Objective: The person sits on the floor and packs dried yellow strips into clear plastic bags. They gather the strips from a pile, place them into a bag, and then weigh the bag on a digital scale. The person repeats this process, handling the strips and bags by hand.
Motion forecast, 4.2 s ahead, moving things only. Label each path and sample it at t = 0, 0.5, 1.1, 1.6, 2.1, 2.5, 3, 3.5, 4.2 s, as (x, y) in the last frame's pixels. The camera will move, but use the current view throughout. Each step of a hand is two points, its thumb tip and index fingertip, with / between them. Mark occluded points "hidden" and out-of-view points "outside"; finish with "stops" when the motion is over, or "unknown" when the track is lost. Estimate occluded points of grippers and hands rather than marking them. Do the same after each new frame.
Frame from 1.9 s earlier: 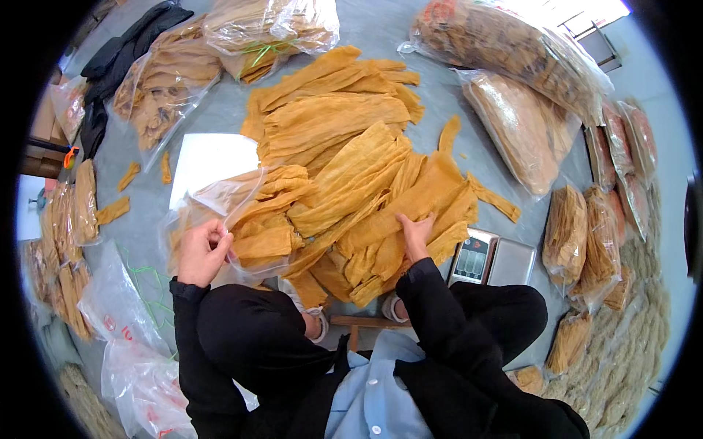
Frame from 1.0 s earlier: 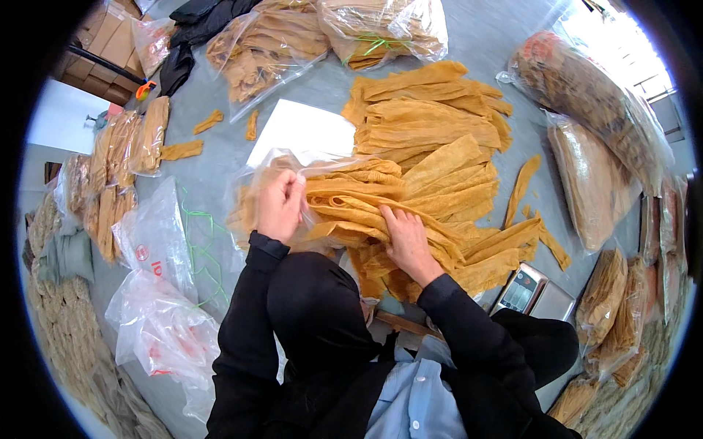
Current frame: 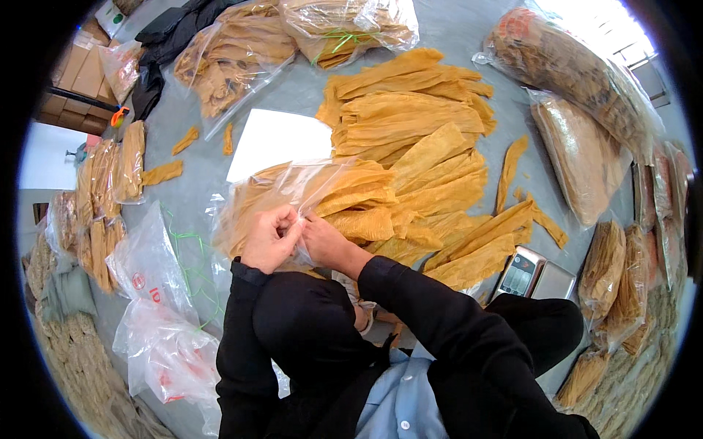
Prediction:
clear zip bag of yellow strips: (288, 206) (300, 207) (299, 207) (314, 208) (319, 206) (301, 209) (292, 203) (300, 207) (301, 203)
bunch of dried yellow strips: (483, 236) (483, 236) (483, 236) (483, 236) (482, 233) (421, 206) (379, 191) (348, 219) hidden
bunch of dried yellow strips: hidden hidden hidden hidden hidden hidden hidden (449, 202) (429, 206)
left hand: (302, 222)/(298, 230) (311, 239)/(306, 245) (310, 240)/(303, 245) (306, 232)/(302, 237) (306, 230)/(302, 235) (278, 205)/(280, 215) (302, 215)/(299, 225) (294, 225)/(291, 233) (298, 221)/(296, 228)
right hand: (296, 245)/(294, 236) (332, 249)/(327, 244) (364, 213)/(363, 197) (456, 210)/(478, 203) (461, 230)/(479, 231) (413, 213)/(399, 185) (316, 225)/(304, 208) (372, 206)/(374, 182) (428, 204)/(439, 203)

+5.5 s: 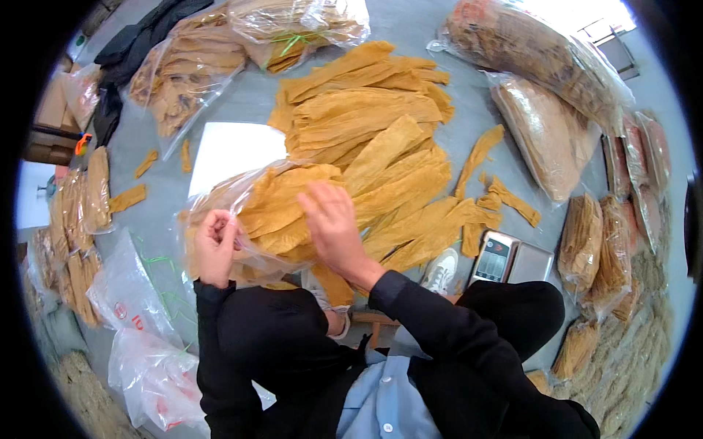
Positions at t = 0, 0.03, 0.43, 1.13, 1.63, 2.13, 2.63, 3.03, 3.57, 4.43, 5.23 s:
clear zip bag of yellow strips: (250, 225) (248, 224) (258, 220) (265, 211) (263, 209) (256, 207) (258, 205) (257, 202) (247, 213) (233, 213) (252, 206)
bunch of dried yellow strips: (288, 200) (288, 198) (297, 198) (301, 194) (296, 195) (293, 191) (298, 195) (296, 194) (291, 206) hidden hidden
long dried yellow strips: (338, 68) (338, 68) (338, 68) (338, 68) (338, 68) (338, 68) (338, 68) (338, 68) (334, 73) (335, 148) (290, 194)
left hand: (233, 220)/(233, 221) (234, 219)/(235, 220) (231, 217)/(233, 218) (224, 213)/(226, 212) (231, 210)/(232, 215) (238, 207)/(236, 220) (250, 205)/(245, 219) (248, 211)/(243, 221) (236, 240)/(235, 243) (243, 221)/(246, 230) (267, 231)/(264, 231)
right hand: (309, 221)/(303, 197) (319, 221)/(319, 194) (372, 197)/(374, 170) (369, 194)/(369, 185) (386, 177)/(388, 173) (366, 121)/(374, 102) (390, 141)/(393, 142) (393, 107)/(393, 94) (382, 81)/(364, 56) (402, 150)/(376, 138) (401, 113)/(405, 93)

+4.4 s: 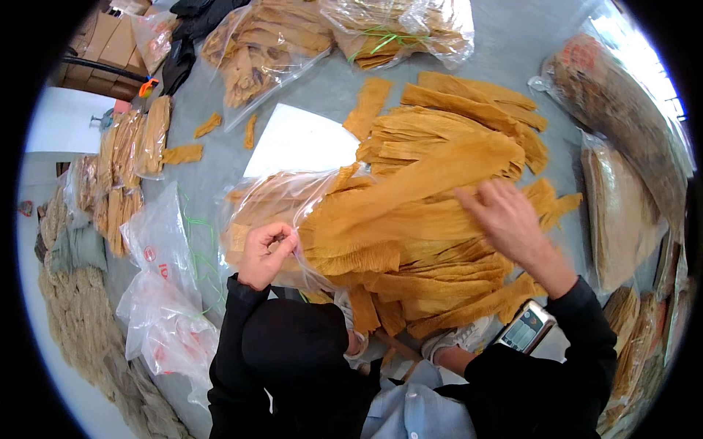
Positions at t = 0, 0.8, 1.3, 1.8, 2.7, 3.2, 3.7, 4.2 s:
clear zip bag of yellow strips: (283, 225) (306, 218) (307, 216) (303, 219) (302, 219) (256, 244) (235, 271) (378, 314)
long dried yellow strips: (412, 187) (352, 209) (347, 219) (348, 237) (347, 225) hidden hidden hidden
bunch of dried yellow strips: (475, 106) (475, 106) (472, 100) (469, 102) (483, 116) (389, 236) (387, 245) (500, 297)
left hand: (292, 237)/(293, 246) (315, 247)/(312, 247) (301, 257)/(303, 255) (291, 259)/(291, 259) (300, 245)/(300, 243) (284, 216)/(291, 231) (269, 208)/(264, 225) (420, 280)/(411, 300)
right hand: (482, 212)/(460, 190) (490, 157)/(501, 135) (491, 121)/(499, 84) (491, 131)/(488, 86) (501, 137)/(504, 118) (463, 268)/(466, 220) (464, 291)/(464, 241) (425, 295)/(423, 286)

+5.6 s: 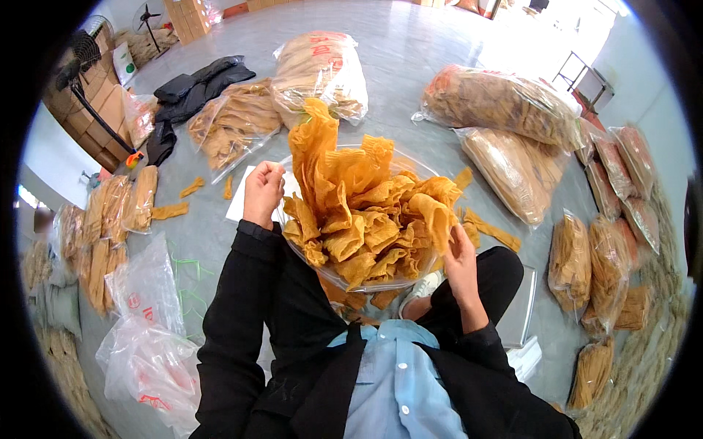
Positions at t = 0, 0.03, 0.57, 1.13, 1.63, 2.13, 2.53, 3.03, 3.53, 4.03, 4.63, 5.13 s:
clear zip bag of yellow strips: (362, 225) (361, 225) (381, 173) (403, 227) (402, 250) (430, 251) (435, 252) (422, 256) (419, 260) (410, 261) (424, 244) (431, 235)
bunch of dried yellow strips: (330, 165) (328, 165) (324, 126) hidden hidden hidden hidden hidden hidden hidden hidden hidden
left hand: (282, 166)/(283, 174) (284, 168)/(284, 175) (242, 115)/(251, 125) (304, 191)/(307, 203) (345, 227)/(343, 241) (366, 224)/(365, 235) (377, 228)/(374, 240) (368, 226)/(365, 237) (359, 237)/(356, 238) (352, 269)/(350, 288) (370, 241)/(370, 262) (386, 209)/(386, 226)
right hand: (439, 239)/(446, 214) (437, 243)/(444, 222) (534, 187)/(523, 183) (521, 209)/(513, 214) (451, 233)/(447, 206) (374, 263)/(375, 226) (378, 268)/(377, 241) (420, 208)/(415, 188) (425, 221)/(417, 197) (398, 319)/(392, 292) (379, 301)/(368, 269) (386, 273)/(390, 250)

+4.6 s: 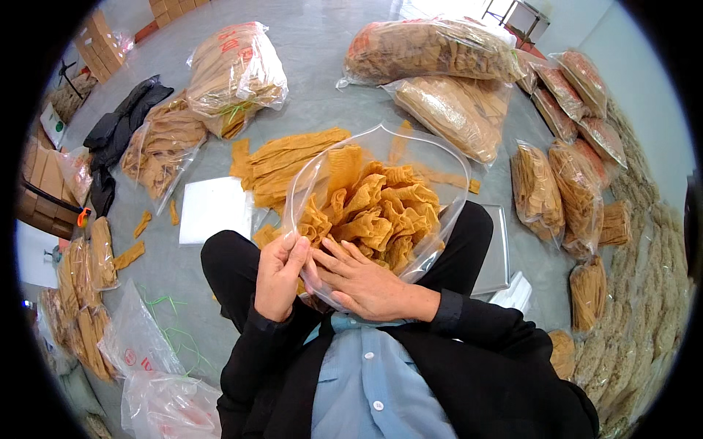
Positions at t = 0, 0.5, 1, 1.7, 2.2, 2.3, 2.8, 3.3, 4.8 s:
clear zip bag of yellow strips: (373, 214) (378, 203) (435, 153) (507, 225) (505, 232) (504, 233) (496, 234) stops
left hand: (303, 236)/(310, 257) (311, 197)/(317, 214) (224, 192)/(219, 171) (239, 206)/(235, 185) (239, 207)/(239, 195) (239, 207)/(239, 196) (237, 210)/(238, 201) (236, 210)/(237, 202) (238, 206)/(240, 196)
right hand: (336, 292)/(315, 262) (332, 263)/(331, 236) (528, 85)/(516, 90) (523, 281)/(516, 280) (507, 300)/(510, 296) (498, 305)/(506, 303) (445, 325)/(449, 327) (465, 330)/(462, 327) (523, 316)/(519, 310)

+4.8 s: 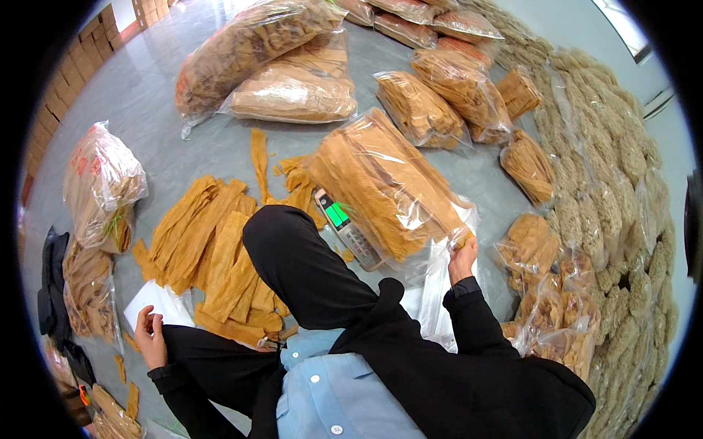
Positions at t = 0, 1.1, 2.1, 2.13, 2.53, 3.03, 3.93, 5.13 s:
clear zip bag of yellow strips: (387, 189) (387, 189) (387, 189) (387, 189) (387, 189) (387, 189) (387, 189) (302, 138)
wide dried yellow strip: (445, 219) (448, 212) (544, 244) (544, 236) (478, 100) (227, 213) (225, 265) hidden
left hand: (157, 316)/(153, 307) (160, 312)/(156, 304) (160, 317)/(156, 308) (160, 317)/(156, 309) (161, 318)/(156, 310) (174, 293)/(176, 288) (200, 303)/(208, 304) (187, 347)/(172, 330)
right hand: (472, 235)/(465, 231) (468, 215)/(465, 212) (518, 287)/(518, 294) (520, 282)/(519, 289) (527, 180)/(527, 174) (300, 153)/(297, 138) (432, 258)/(434, 252) outside

